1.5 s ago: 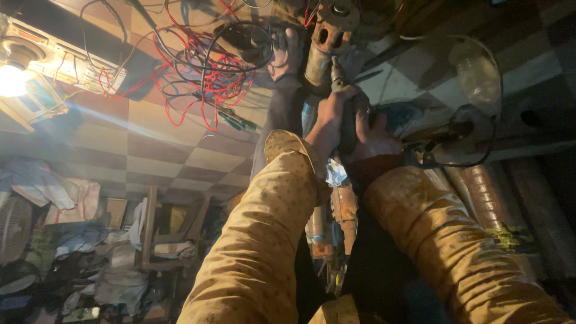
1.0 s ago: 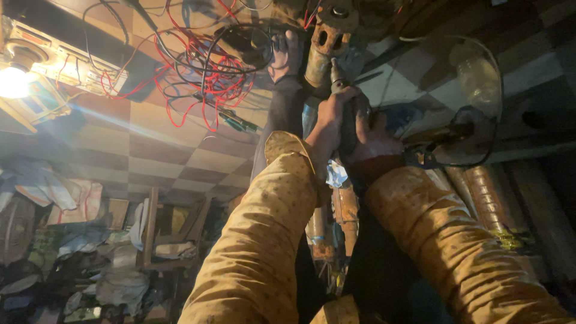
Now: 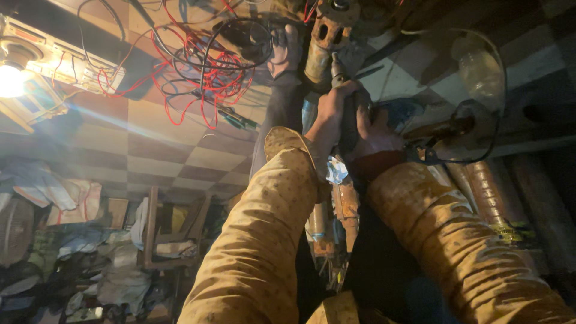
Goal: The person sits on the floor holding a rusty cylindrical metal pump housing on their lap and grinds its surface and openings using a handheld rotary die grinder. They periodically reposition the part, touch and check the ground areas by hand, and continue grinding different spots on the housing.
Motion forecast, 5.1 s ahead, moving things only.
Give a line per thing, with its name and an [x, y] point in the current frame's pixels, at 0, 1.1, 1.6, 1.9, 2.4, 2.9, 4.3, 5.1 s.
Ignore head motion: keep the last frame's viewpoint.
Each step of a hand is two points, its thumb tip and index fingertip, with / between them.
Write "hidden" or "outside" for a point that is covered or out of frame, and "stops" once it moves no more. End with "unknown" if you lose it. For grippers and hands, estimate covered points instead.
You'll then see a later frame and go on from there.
electric drill with black cord: [349, 108] [352, 106] [352, 107] [359, 128] [374, 126] [393, 78] [388, 47] hidden
rusty cylindrical pump housing: [319, 59] [319, 59] [319, 59] [319, 59] [319, 59] [309, 53] [310, 49] [306, 47]
left hand: [351, 86]/[354, 94] [351, 80]/[354, 89] [357, 84]/[355, 93] [363, 97]/[357, 99] [383, 128]/[367, 107] [326, 81]/[294, 55] [322, 68]/[294, 55] [332, 58]/[298, 33]
right hand: [339, 143]/[362, 101] [341, 136]/[364, 96] [341, 138]/[362, 110] [352, 157]/[374, 118] [366, 154]/[380, 117] [373, 84]/[407, 61] [395, 74]/[418, 56] [306, 36]/[302, 24]

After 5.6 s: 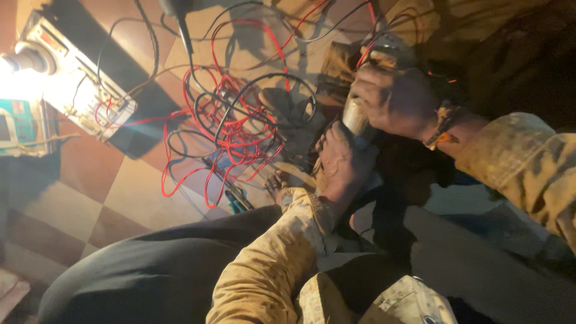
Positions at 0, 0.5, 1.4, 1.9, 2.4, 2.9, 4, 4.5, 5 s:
rusty cylindrical pump housing: [357, 115] [352, 118] [360, 127] stops
left hand: [376, 147]/[339, 120] [371, 143]/[341, 119] [379, 157]/[334, 136] [385, 165]/[347, 130] [382, 161]/[342, 125] [382, 156]/[341, 127] [385, 154]/[342, 124] [382, 154]/[341, 125] [386, 153]/[346, 123]
right hand: [361, 99]/[359, 96] [355, 105]/[352, 95] [380, 76]/[387, 60] [377, 127]/[398, 121] [378, 121]/[400, 123] [394, 116]/[406, 110] [380, 120]/[382, 110] [382, 120]/[384, 112] [391, 75]/[396, 62]

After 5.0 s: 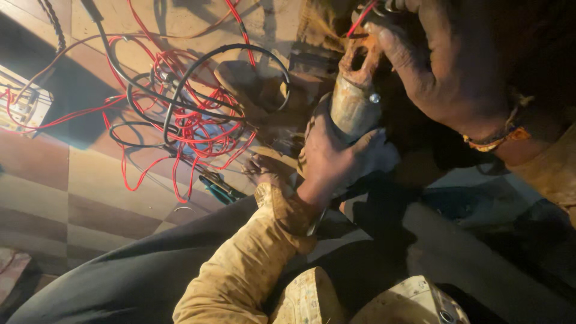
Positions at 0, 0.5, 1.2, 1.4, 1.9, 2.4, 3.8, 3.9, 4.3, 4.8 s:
rusty cylindrical pump housing: [354, 108] [350, 108] [351, 107] [339, 106] [336, 113] [346, 110] [343, 119] stops
left hand: [379, 133]/[333, 93] [373, 139]/[318, 104] [365, 129]/[328, 101] [359, 129]/[315, 112] [361, 132]/[307, 103] [365, 133]/[319, 108] [364, 141]/[319, 102] [363, 141]/[320, 100] [361, 141]/[316, 103] [360, 142]/[317, 107]
right hand: [393, 43]/[401, 23] [374, 43]/[377, 28] [392, 48]/[389, 28] [379, 56]/[371, 37] [381, 58]/[372, 41] [392, 104]/[415, 108] [382, 118]/[399, 103] [384, 118]/[402, 107] stops

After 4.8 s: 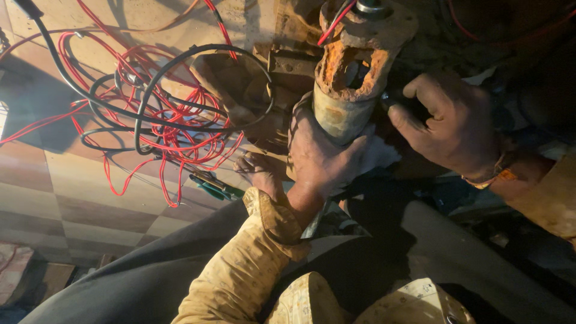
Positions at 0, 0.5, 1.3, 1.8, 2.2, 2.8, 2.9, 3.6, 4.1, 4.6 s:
rusty cylindrical pump housing: [344, 112] [343, 111] [339, 114] [329, 116] [340, 114] [353, 119] [354, 118] [346, 114] [347, 114] [340, 111]
left hand: [361, 137]/[313, 98] [360, 136]/[312, 97] [362, 138]/[297, 102] [334, 141]/[298, 104] [336, 140]/[306, 101] [354, 160]/[318, 100] [357, 152]/[315, 103] [361, 134]/[303, 103] [364, 135]/[311, 98] [344, 150]/[305, 97]
right hand: [390, 110]/[410, 100] [391, 110]/[405, 96] [389, 123]/[397, 117] [390, 105]/[391, 93] [397, 69]/[384, 18] [459, 94]/[451, 54] [494, 109]/[494, 77] [451, 157]/[484, 122] [442, 141]/[481, 117] [416, 130]/[420, 127]

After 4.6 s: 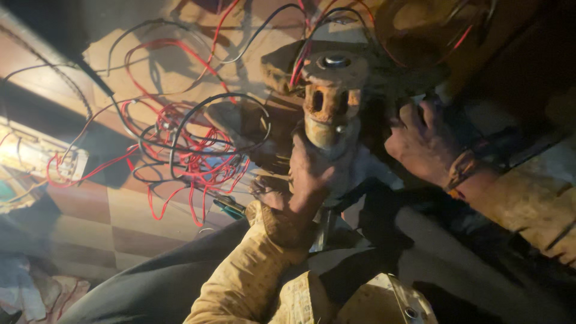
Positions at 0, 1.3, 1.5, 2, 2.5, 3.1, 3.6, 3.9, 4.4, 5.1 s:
electric drill with black cord: [436, 133] [440, 140] [440, 148] [439, 158] [450, 243] [388, 306] [355, 282] [367, 261] [364, 219] [376, 214]
rusty cylindrical pump housing: [327, 133] [321, 142] [320, 143] [314, 135] [319, 142] stops
left hand: [342, 167]/[302, 127] [337, 159]/[302, 134] [330, 158]/[300, 135] [340, 168]/[296, 149] [431, 268]/[395, 237] [413, 308]/[391, 277] [359, 259]/[363, 247] [358, 231]/[371, 223] [356, 190]/[371, 197] [368, 176]/[379, 178]
right hand: [402, 143]/[406, 140] [428, 148]/[457, 108] [424, 152]/[453, 110] [432, 192]/[459, 142] [449, 284]/[462, 210] outside/[413, 289] outside [347, 302]/[395, 232] [357, 260]/[391, 206] [370, 248]/[397, 186]

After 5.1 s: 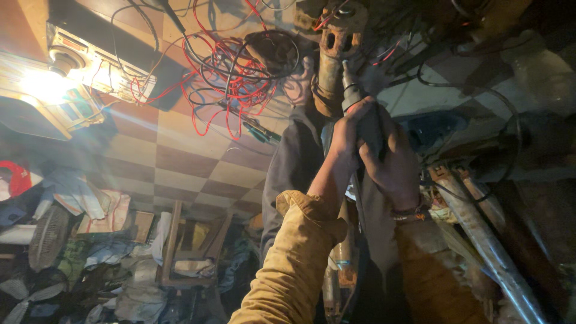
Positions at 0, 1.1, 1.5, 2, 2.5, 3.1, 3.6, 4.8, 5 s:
electric drill with black cord: [367, 126] [378, 114] stops
left hand: [365, 100]/[373, 102] [381, 88]/[382, 100] [378, 87]/[379, 102] [376, 82]/[377, 93] [374, 82]/[378, 92] [370, 84]/[377, 92] [372, 85]/[378, 94] stops
right hand: [361, 144]/[383, 104] [369, 131]/[390, 96] [370, 127]/[389, 92] [368, 126]/[387, 95] stops

